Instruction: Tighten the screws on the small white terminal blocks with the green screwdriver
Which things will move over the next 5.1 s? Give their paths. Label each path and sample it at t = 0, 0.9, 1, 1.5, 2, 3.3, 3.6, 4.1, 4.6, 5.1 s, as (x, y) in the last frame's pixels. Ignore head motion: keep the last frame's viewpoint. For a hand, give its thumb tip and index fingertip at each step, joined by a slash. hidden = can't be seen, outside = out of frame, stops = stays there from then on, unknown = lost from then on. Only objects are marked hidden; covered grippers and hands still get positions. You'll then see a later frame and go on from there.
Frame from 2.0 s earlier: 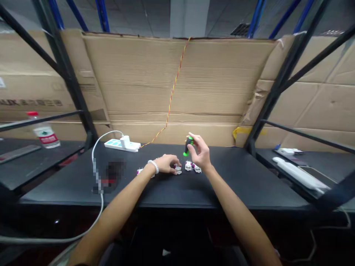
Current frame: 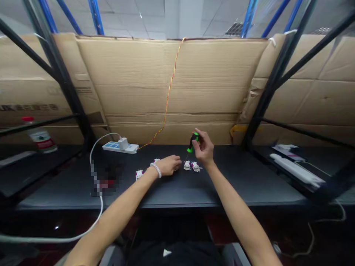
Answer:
green and black screwdriver: (192, 143) (193, 143) (193, 143) (193, 143) (188, 145) (182, 148) stops
left hand: (177, 168)/(177, 171) (181, 165)/(178, 169) (182, 165)/(179, 169) (178, 162)/(179, 164) (174, 170)/(177, 168) (176, 166)/(174, 161) (175, 156)/(165, 158) (175, 159)/(167, 164) (168, 155)/(172, 157) (174, 168)/(178, 169)
right hand: (193, 141)/(194, 130) (193, 141)/(194, 129) (194, 141)/(195, 129) (194, 141)/(195, 130) (187, 143)/(190, 133) (181, 148)/(182, 137) (181, 148)/(182, 137) (184, 147)/(182, 134) (182, 147)/(181, 135) (179, 148)/(182, 138)

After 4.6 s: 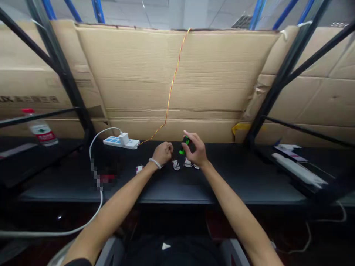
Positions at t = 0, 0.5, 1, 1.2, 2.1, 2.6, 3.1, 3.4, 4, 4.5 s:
small white and purple terminal block: (176, 165) (179, 165) (183, 161) (182, 163) (180, 165) stops
left hand: (169, 151)/(172, 153) (174, 165)/(178, 165) (176, 167)/(179, 165) (178, 168)/(178, 165) (175, 163)/(181, 167) stops

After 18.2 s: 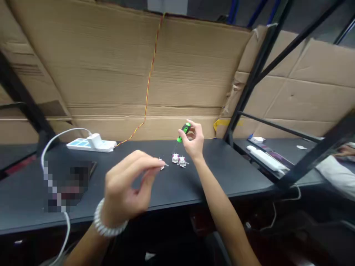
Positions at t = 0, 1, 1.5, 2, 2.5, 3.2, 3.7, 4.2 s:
green and black screwdriver: (184, 133) (186, 132) (185, 132) (177, 140) (177, 154) (174, 156) (162, 153) (163, 147)
small white and purple terminal block: hidden (142, 165) (141, 166) (153, 173) (160, 178) (161, 179) (157, 174) (155, 174)
left hand: (161, 166)/(164, 161) (164, 168)/(171, 168) (135, 165)/(145, 159) (151, 177)/(155, 170) (159, 184)/(164, 173) (160, 184)/(165, 174) (156, 179)/(159, 170) (153, 176)/(158, 169)
right hand: (180, 130)/(186, 122) (183, 129)/(189, 120) (183, 129)/(189, 121) (175, 139)/(179, 126) (174, 153)/(179, 139) (170, 156)/(174, 142) (161, 154)/(158, 142) (160, 142)/(161, 134)

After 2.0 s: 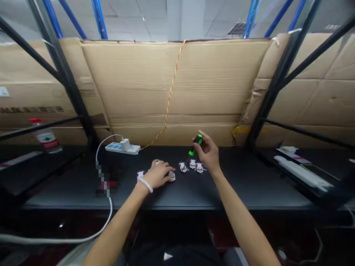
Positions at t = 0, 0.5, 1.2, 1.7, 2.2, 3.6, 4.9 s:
green and black screwdriver: (196, 146) (196, 158) (193, 160) (182, 156) (183, 152) (180, 150) (183, 152)
small white and purple terminal block: (172, 176) (179, 181) (180, 182) (176, 177) stops
left hand: (171, 179)/(174, 173) (178, 186)/(182, 177) (178, 186)/(183, 178) (175, 181)/(178, 174) stops
right hand: (194, 144)/(198, 133) (193, 157)/(197, 145) (189, 160)/(193, 148) (181, 157)/(179, 147) (180, 147)/(181, 140) (183, 147)/(178, 137) (182, 150)/(181, 139)

